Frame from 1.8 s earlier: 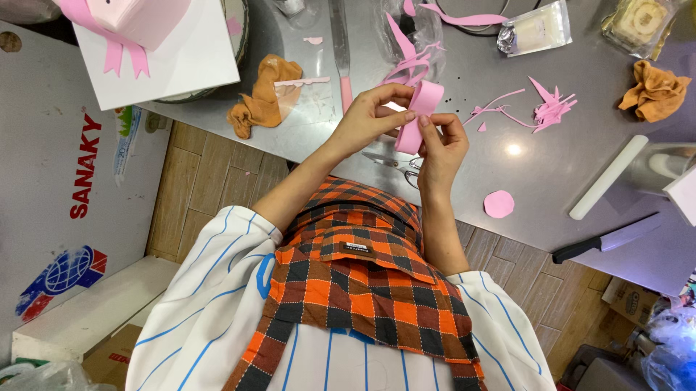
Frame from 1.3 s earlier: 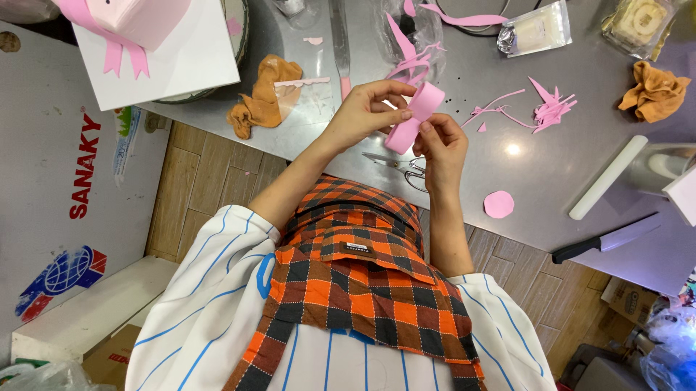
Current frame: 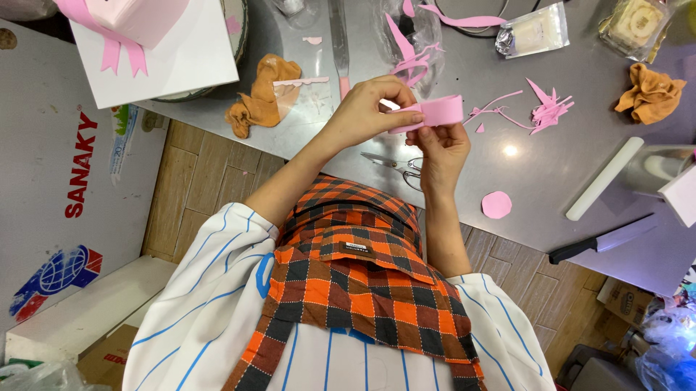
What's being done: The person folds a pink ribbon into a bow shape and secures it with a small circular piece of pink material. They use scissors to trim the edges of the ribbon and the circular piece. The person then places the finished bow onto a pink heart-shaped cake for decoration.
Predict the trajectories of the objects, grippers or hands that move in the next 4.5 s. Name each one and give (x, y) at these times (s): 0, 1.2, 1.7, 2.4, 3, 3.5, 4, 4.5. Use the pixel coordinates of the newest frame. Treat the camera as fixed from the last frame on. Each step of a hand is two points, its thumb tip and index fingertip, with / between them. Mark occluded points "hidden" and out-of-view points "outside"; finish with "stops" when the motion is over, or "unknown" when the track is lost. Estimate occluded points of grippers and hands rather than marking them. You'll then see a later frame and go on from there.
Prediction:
pink fondant bow: (424, 114) (402, 116) (403, 113) (406, 115) (405, 121) (415, 105) (418, 108) (418, 111)
left hand: (420, 117)/(409, 112) (400, 123)/(411, 74) (400, 119)/(409, 69) (389, 117)/(397, 77) (400, 115)/(405, 100) (406, 99)/(412, 90) (407, 108)/(408, 85) (408, 112)/(405, 88)
right hand: (424, 125)/(429, 116) (426, 124)/(436, 101) (423, 124)/(423, 102) (429, 116)/(430, 102) (428, 115)/(428, 103) (415, 124)/(416, 117) (426, 119)/(426, 116) (422, 120)/(424, 120)

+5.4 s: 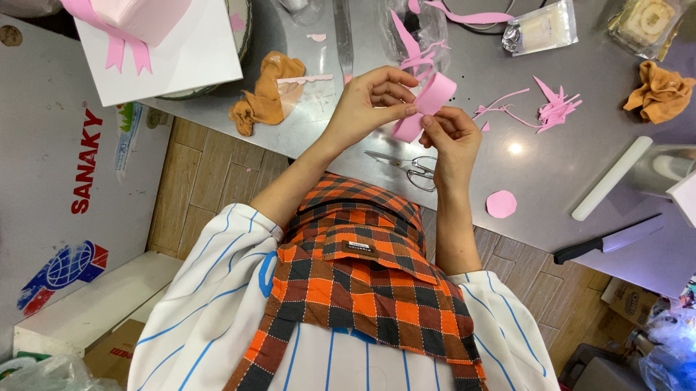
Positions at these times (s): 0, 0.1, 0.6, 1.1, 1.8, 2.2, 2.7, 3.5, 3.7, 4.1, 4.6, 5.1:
pink fondant bow: (422, 110) (422, 110) (426, 111) (424, 113) (418, 113) (418, 114) (410, 92) (410, 123) (418, 125) (417, 126) (428, 100) (442, 128)
left hand: (412, 111)/(414, 84) (412, 112)/(415, 84) (410, 114)/(416, 94) (412, 117)/(417, 104) (408, 117)/(404, 88) (410, 117)/(402, 95) (418, 120)/(413, 78) (407, 143)/(403, 72) (412, 133)/(418, 111) (415, 131)/(415, 117) (386, 88)/(405, 57) (399, 126)/(421, 96)
right hand: (426, 118)/(430, 113) (425, 118)/(430, 113) (432, 118)/(434, 116) (428, 119)/(432, 120) (422, 121)/(426, 117) (420, 122)/(425, 120) (415, 111)/(426, 106) (412, 144)/(432, 118) (415, 142)/(432, 116) (415, 136)/(429, 117) (441, 135)/(473, 91) (464, 147)/(493, 99)

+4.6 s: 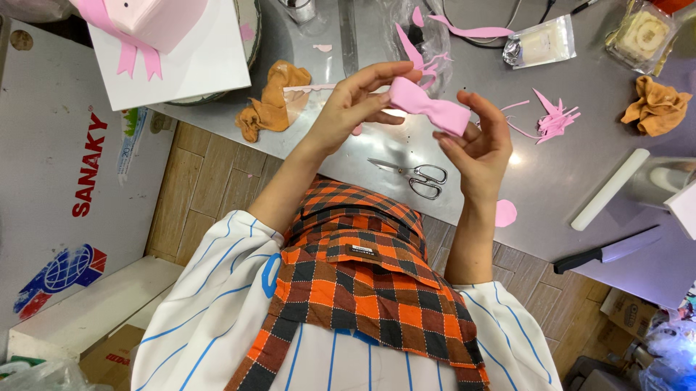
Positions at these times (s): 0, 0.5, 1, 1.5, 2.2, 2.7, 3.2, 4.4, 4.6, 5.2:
pink fondant bow: (428, 106) (442, 133) (436, 162) (431, 154) (436, 157) (438, 144) (428, 133) (441, 143) (440, 144) (447, 148)
left hand: (388, 94)/(406, 65) (400, 131)/(421, 102) (403, 151)/(429, 126) (397, 153)/(421, 126) (401, 164)/(428, 138) (401, 154)/(422, 122) (409, 132)/(419, 116) (429, 143)/(431, 93) stops
right hand: (441, 140)/(472, 98) (464, 152)/(491, 106) (470, 190)/(480, 125) (465, 169)/(476, 119) (461, 174)/(478, 118) (470, 176)/(486, 106) (424, 154)/(450, 109) (419, 148)/(438, 133) (417, 152)/(435, 134) (423, 157)/(444, 138)

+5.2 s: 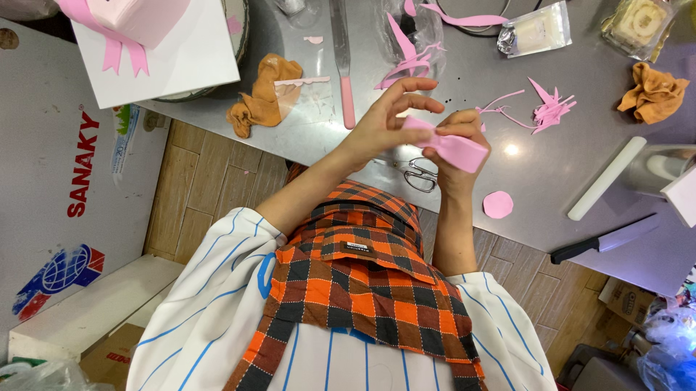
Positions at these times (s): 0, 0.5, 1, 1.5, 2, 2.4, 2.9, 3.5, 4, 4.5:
pink fondant bow: (443, 142) (453, 138) (445, 144) (419, 161) (417, 156) (411, 157) (427, 141) (386, 89) (208, 25) outside
left hand: (426, 140)/(431, 87) (416, 148)/(418, 149) (408, 161)/(419, 155) (419, 138)/(444, 106) (416, 152)/(443, 117) (422, 137)/(440, 81) (411, 104)/(425, 66) (345, 78)/(361, 63) (143, 9)/outside outside
right hand: (419, 152)/(440, 132) (445, 150)/(449, 130) (443, 155)/(436, 136) (416, 173)/(412, 147) (418, 160)/(415, 142) (409, 168)/(407, 155) (417, 153)/(423, 133) (413, 110)/(419, 72) (245, 57)/(249, 12) (158, 27)/outside

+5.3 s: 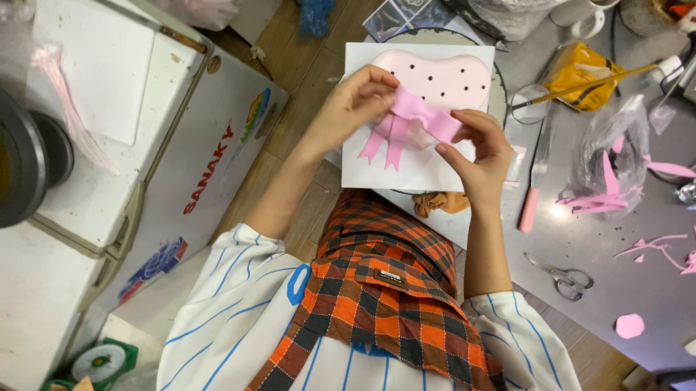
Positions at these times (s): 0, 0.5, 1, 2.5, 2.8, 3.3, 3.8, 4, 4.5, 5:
pink fondant bow: (424, 115) (611, 237) (629, 299) (666, 314) (651, 301) (635, 293) (634, 280) (638, 290) stops
pink fondant circle: (629, 326) (629, 326) (629, 326) (629, 326) (629, 326) (629, 326) (629, 326) (629, 326) (624, 327) (605, 325)
left hand: (389, 102)/(395, 85) (600, 240)/(607, 196) (625, 298)/(637, 278) (651, 323)/(674, 304) (638, 313)/(662, 295) (616, 290)/(644, 282) (613, 270)/(649, 270) (616, 262)/(653, 264) (552, 273)/(566, 266) (562, 294)/(572, 285)
right hand: (436, 145)/(457, 115) (574, 274)/(612, 249) (651, 354)/(670, 352) (671, 325)/(674, 307) (662, 316)/(658, 295) (643, 319)/(644, 308) (621, 341)/(621, 333) (617, 332)/(617, 325) (569, 310)/(614, 306) (585, 311)/(592, 310)

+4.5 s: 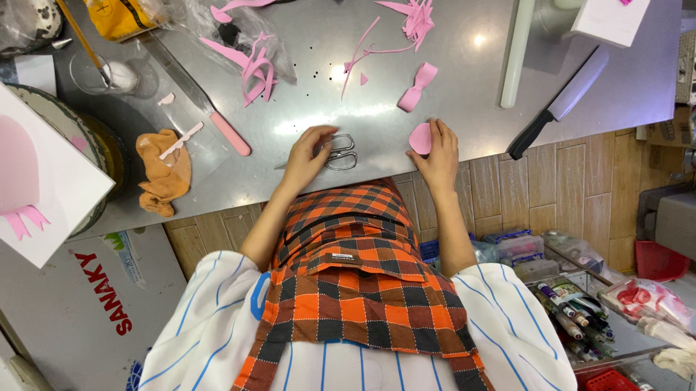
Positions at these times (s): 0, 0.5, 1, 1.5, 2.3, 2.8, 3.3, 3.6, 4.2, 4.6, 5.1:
pink fondant circle: (422, 139) (425, 144) (387, 153) (339, 143) (284, 175) (259, 201) (315, 186) (327, 171) (324, 119) (335, 122) (343, 131)
metal scissors: (332, 155) (332, 155) (332, 155) (348, 160) (328, 162) (372, 150) (412, 148) (409, 140) (360, 180) (357, 169) (352, 161)
left hand: (332, 146)/(336, 130) (346, 158)/(351, 143) (382, 147)/(384, 141) (336, 148)/(332, 139) (282, 185)/(281, 176) (257, 215)/(253, 204) (308, 201)/(303, 180) (315, 181)/(314, 163) (319, 136)/(300, 113) (330, 140)/(313, 115) (337, 148)/(326, 123)
right hand: (410, 155)/(433, 119) (427, 142)/(436, 136) (395, 152)/(396, 141) (368, 156)/(368, 148) (356, 156)/(349, 149) (405, 152)/(399, 142) (441, 160)/(441, 149) (439, 159)/(430, 125) (367, 192)/(359, 173) (357, 182)/(358, 170) (352, 169)/(353, 162)

